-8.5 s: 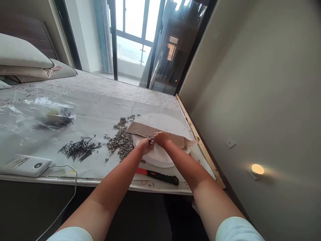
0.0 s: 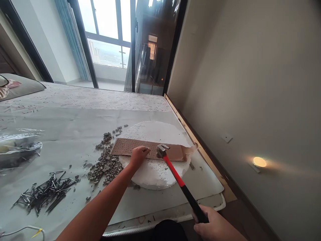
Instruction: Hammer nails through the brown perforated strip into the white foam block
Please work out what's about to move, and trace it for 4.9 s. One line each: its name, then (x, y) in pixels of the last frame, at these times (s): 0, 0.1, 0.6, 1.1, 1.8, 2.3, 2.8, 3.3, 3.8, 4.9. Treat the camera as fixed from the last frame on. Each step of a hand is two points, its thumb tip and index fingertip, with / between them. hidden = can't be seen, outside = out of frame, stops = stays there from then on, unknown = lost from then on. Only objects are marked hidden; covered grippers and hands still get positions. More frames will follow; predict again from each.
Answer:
claw hammer with red and black handle: (181, 184) (180, 183) (178, 177) (177, 177) (167, 165) (165, 171) (166, 169) (169, 163) (161, 174) (163, 174)
left hand: (150, 149)/(150, 152) (150, 149)/(150, 152) (150, 150)/(149, 155) stops
right hand: (190, 229)/(193, 224) (190, 228)/(194, 223) (193, 218)/(190, 211) (193, 217)/(193, 210) (178, 202)/(182, 198) (178, 205)/(183, 200) (180, 203)/(183, 197) (179, 201)/(182, 197) (180, 205)/(181, 199) (177, 206)/(179, 201)

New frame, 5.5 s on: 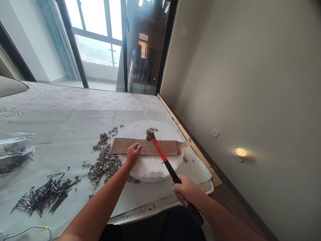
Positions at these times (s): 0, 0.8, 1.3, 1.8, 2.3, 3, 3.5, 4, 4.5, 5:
claw hammer with red and black handle: (166, 161) (160, 180) (156, 198) (168, 181) (172, 172) (168, 171) (169, 166) (169, 160) (161, 168) (166, 161)
left hand: (140, 147)/(142, 150) (114, 155)/(115, 155) (98, 200)/(99, 200) (109, 181)/(106, 182) (150, 148)/(147, 147) (152, 148)/(152, 153) (150, 150)/(149, 155) stops
right hand: (175, 192)/(175, 188) (164, 217)/(166, 212) (169, 240)/(165, 231) (174, 216)/(172, 209) (174, 203)/(172, 198) (170, 187)/(166, 184) (173, 182)/(168, 177) (171, 179)/(169, 172) (168, 183)/(166, 176) (168, 182)/(167, 174)

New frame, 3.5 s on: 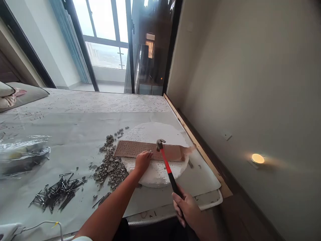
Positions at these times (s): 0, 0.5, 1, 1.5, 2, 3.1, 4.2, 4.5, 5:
claw hammer with red and black handle: (170, 173) (169, 167) (160, 176) (166, 169) (162, 173) (164, 178) (164, 178) (165, 178) (170, 176)
steel nail: hidden hidden hidden hidden hidden hidden hidden (133, 170) (147, 152)
left hand: (152, 153)/(152, 159) (151, 155)/(151, 160) (150, 155)/(152, 160) (151, 155)/(152, 161) (150, 155)/(152, 157) (119, 156)/(123, 153) (121, 178)/(114, 183) (138, 168)/(134, 174) (150, 153)/(149, 159)
right hand: (173, 192)/(169, 184) (169, 191)/(169, 180) (166, 195)/(167, 184) (165, 194)/(167, 181) (166, 192)/(163, 182) (166, 197)/(162, 189) unknown

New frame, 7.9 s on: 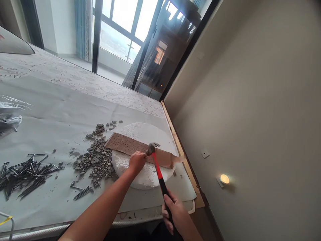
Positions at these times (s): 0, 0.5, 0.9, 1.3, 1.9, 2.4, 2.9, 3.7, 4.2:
claw hammer with red and black handle: (160, 178) (168, 172) (161, 176) (161, 179) (161, 177) (165, 186) (167, 187) (173, 185) (176, 184)
left hand: (147, 156)/(147, 160) (147, 156)/(146, 159) (147, 156)/(146, 159) (147, 157)/(147, 159) (141, 150)/(142, 150) (98, 171)/(98, 172) unknown
right hand: (168, 194)/(161, 186) (168, 191)/(162, 182) (166, 194)/(160, 184) (167, 193)/(160, 184) (165, 196)/(157, 185) (166, 201)/(159, 195) (166, 200)/(160, 196) (178, 203)/(165, 191) (181, 202)/(167, 194)

